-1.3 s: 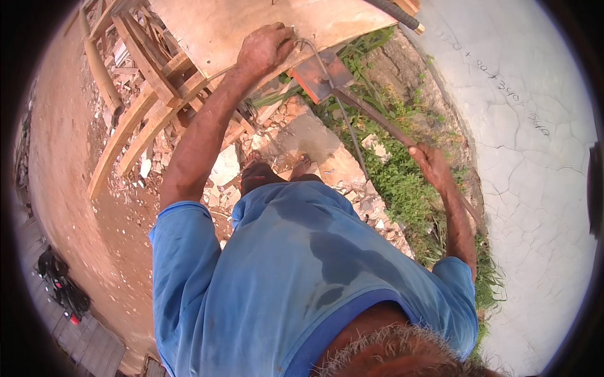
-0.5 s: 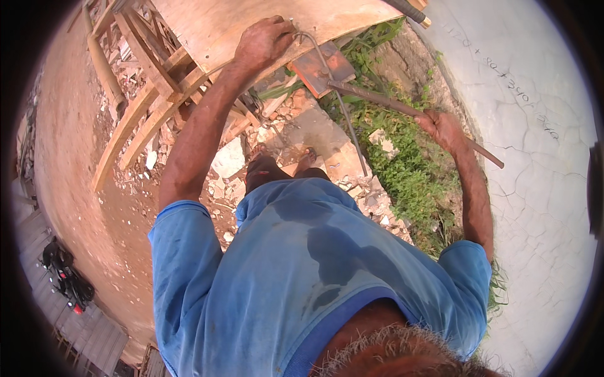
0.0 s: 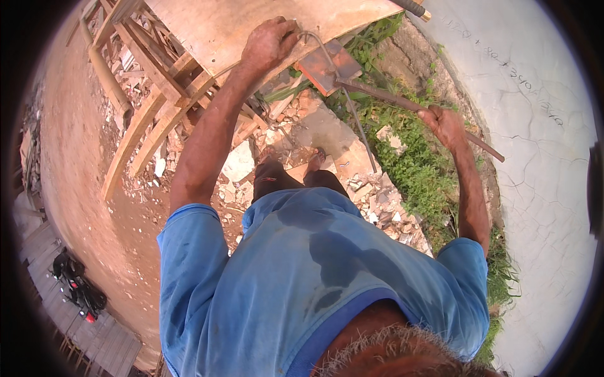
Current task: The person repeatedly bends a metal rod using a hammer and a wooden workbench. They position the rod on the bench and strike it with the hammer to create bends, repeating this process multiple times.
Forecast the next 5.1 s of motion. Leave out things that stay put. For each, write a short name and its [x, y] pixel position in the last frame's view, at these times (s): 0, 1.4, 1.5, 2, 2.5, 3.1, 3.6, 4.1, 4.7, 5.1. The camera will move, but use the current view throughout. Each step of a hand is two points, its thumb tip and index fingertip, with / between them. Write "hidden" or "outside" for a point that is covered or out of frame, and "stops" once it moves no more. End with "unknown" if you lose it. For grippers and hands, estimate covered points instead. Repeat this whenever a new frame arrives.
rusty steel bending lever: [421, 110] [356, 190] [355, 192] [365, 199] [339, 207] [328, 198] [334, 168] [332, 109] [365, 119] [374, 85]
thin steel rebar rod: [332, 64] [348, 62] [347, 62] [348, 64] [351, 68] [347, 65] [345, 58] [343, 47] [361, 0] outside
left hand: [297, 36]/[294, 30] [314, 34]/[319, 30] [312, 35]/[317, 31] [309, 41]/[320, 32] [311, 45]/[320, 38] [309, 43]/[320, 35] [306, 42]/[314, 35] [306, 40]/[313, 32] outside outside
right hand: [418, 114]/[431, 120] [348, 178]/[355, 197] [347, 182]/[355, 198] [352, 238]/[356, 254] [317, 239]/[319, 256] [302, 237]/[306, 255] [318, 168]/[332, 174] [317, 92]/[323, 89] [317, 97]/[329, 85] [355, 85]/[365, 73]

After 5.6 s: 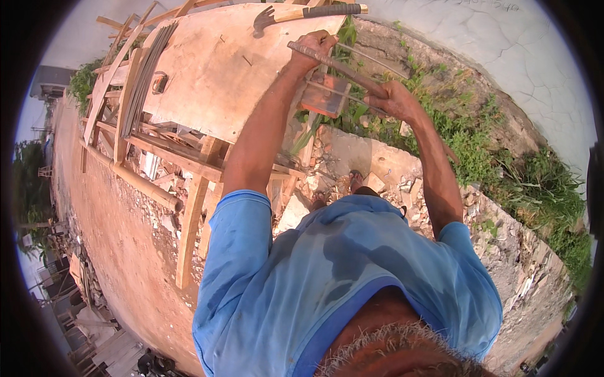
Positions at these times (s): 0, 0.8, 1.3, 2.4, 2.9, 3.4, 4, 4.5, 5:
rusty steel bending lever: [379, 91] [407, 109] [420, 95] [418, 84] [420, 85] [424, 94] [422, 155] [406, 176] [407, 177]
thin steel rebar rod: [326, 55] [333, 67] [342, 71] [342, 72] [342, 71] [344, 70] [350, 60] [354, 56] [361, 53]
left hand: [339, 39]/[331, 42] [360, 62]/[345, 62] [364, 62]/[347, 62] [363, 67]/[348, 65] [364, 64]/[352, 59] [365, 55]/[359, 47] [367, 50]/[364, 37] [362, 51]/[361, 37] [373, 56]/[364, 48]
right hand: [367, 101]/[375, 106] [406, 120]/[411, 118] [419, 98]/[432, 99] [423, 91]/[430, 82] [447, 74]/[458, 76] [459, 92]/[465, 92] [450, 188]/[454, 190] [412, 214]/[425, 226] [413, 214]/[429, 222]

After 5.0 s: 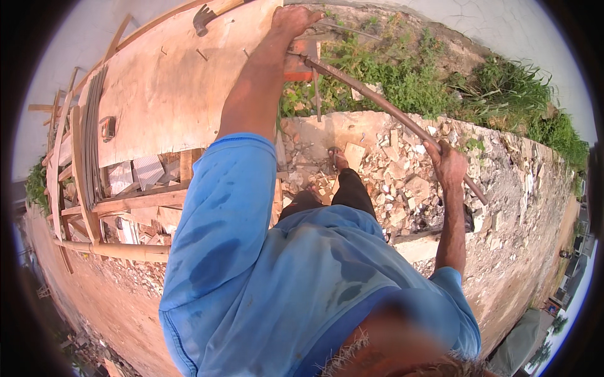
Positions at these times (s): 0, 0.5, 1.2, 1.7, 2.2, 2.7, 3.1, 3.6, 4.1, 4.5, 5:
rusty steel bending lever: [401, 116] [395, 141] [400, 80] [342, 26] outside [394, 5] [330, 50] [326, 52] [382, 48] [388, 46] [353, 16]
thin steel rebar rod: [307, 22] [309, 20] [288, 26] [283, 30] outside outside [269, 24] [277, 38] [283, 49] [288, 48] [288, 51]
left hand: [321, 19]/[307, 17] [322, 18]/[305, 20] [302, 17]/[303, 21] [289, 24]/[293, 24] outside outside [274, 31]/[272, 25] [301, 23]/[286, 29] [310, 30]/[299, 32] [311, 25]/[299, 30] [313, 22]/[302, 27]
right hand: [425, 144]/[438, 148] [410, 167]/[425, 183] [422, 115]/[426, 120] [331, 29]/[333, 32] outside/[342, 1] [370, 16]/[361, 17] [340, 57]/[335, 51] [340, 65]/[337, 59] [403, 57]/[406, 53] [412, 43]/[416, 39] outside

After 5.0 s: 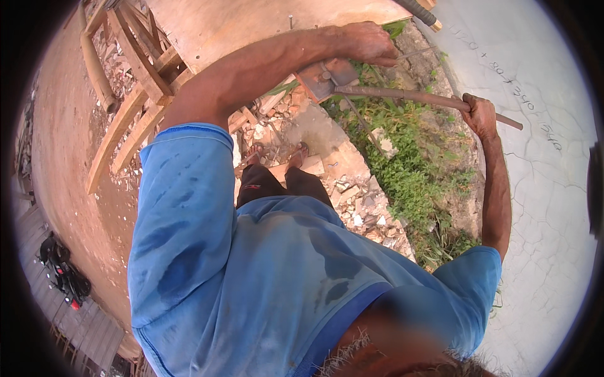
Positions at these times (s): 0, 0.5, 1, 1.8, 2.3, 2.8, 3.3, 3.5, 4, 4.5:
rusty steel bending lever: [432, 99] [428, 105] [431, 118] [382, 194] [352, 204] [330, 209] [329, 205] [339, 196] [391, 188] [369, 172]
thin steel rebar rod: [344, 57] [345, 59] [348, 54] [355, 58] [365, 59] [368, 52] [354, 45] [349, 43] [335, 39] [351, 38]
left hand: [393, 63]/[382, 55] [393, 66]/[383, 57] [392, 61]/[386, 54] [402, 58]/[407, 49] [407, 59]/[413, 49] [413, 57]/[419, 45] [405, 60]/[397, 57] [402, 58]/[389, 57] [389, 54]/[379, 51] [409, 66]/[396, 62]
right hand: [456, 101]/[468, 107] [452, 104]/[460, 112] [456, 129]/[459, 129] [377, 214]/[384, 228] [337, 221]/[343, 240] [316, 219]/[318, 240] [318, 217]/[319, 236] [332, 216]/[329, 231] [362, 187]/[358, 199] [356, 173]/[351, 184]

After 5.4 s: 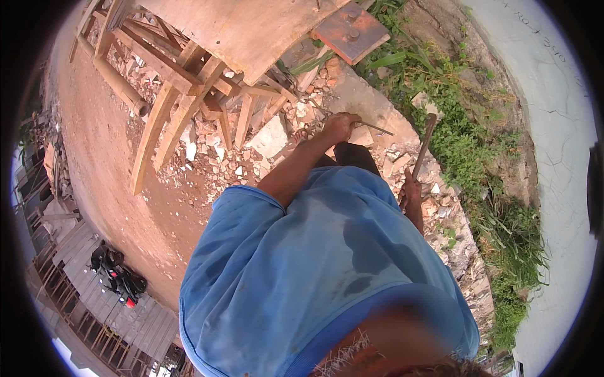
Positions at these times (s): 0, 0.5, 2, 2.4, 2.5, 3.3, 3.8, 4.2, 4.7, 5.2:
rusty steel bending lever: [415, 174] [418, 160] [390, 168] [409, 159] [427, 160] [449, 110] [436, 109] [443, 107] [441, 117] [430, 129]
thin steel rebar rod: [338, 117] [316, 114] hidden hidden hidden hidden hidden hidden hidden hidden
thin steel rebar rod: hidden hidden hidden hidden outside [353, 10] [352, 23] [351, 22] [356, 29] [365, 43]
left hand: [354, 124]/[358, 120] [327, 118]/[327, 112] [136, 9]/[138, 9] outside/[127, 2] outside/[124, 2] outside [307, 4]/outside [320, 7]/outside [319, 7]/outside [336, 17]/outside
right hand: [406, 167]/[407, 181] [408, 164]/[410, 177] [396, 168]/[393, 182] [394, 156]/[392, 169] [411, 151]/[407, 158] [433, 116]/[437, 116] [421, 121]/[422, 128] [427, 125]/[428, 130] [423, 136]/[423, 142] [411, 141]/[412, 148]

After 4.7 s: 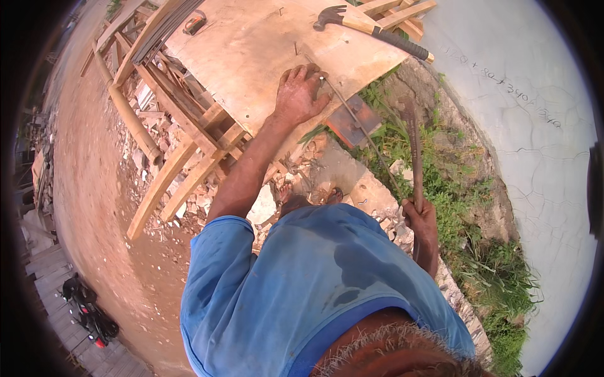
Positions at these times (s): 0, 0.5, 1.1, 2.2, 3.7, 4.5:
rusty steel bending lever: [418, 184] [410, 195] [435, 193] [438, 148] [382, 244] [357, 251]
thin steel rebar rod: [354, 116] [361, 128] [369, 144] [369, 138] [351, 137] [351, 135]
left hand: [327, 95]/[324, 75] [339, 104]/[328, 71] [344, 105]/[327, 69] [333, 86]/[316, 69] [292, 183]/[301, 186] [282, 172]/[288, 178]
right hand: [404, 201]/[404, 206] [394, 206]/[395, 212] [428, 207]/[436, 207] [440, 152]/[441, 147] [373, 213]/[384, 223] [357, 221]/[366, 227]

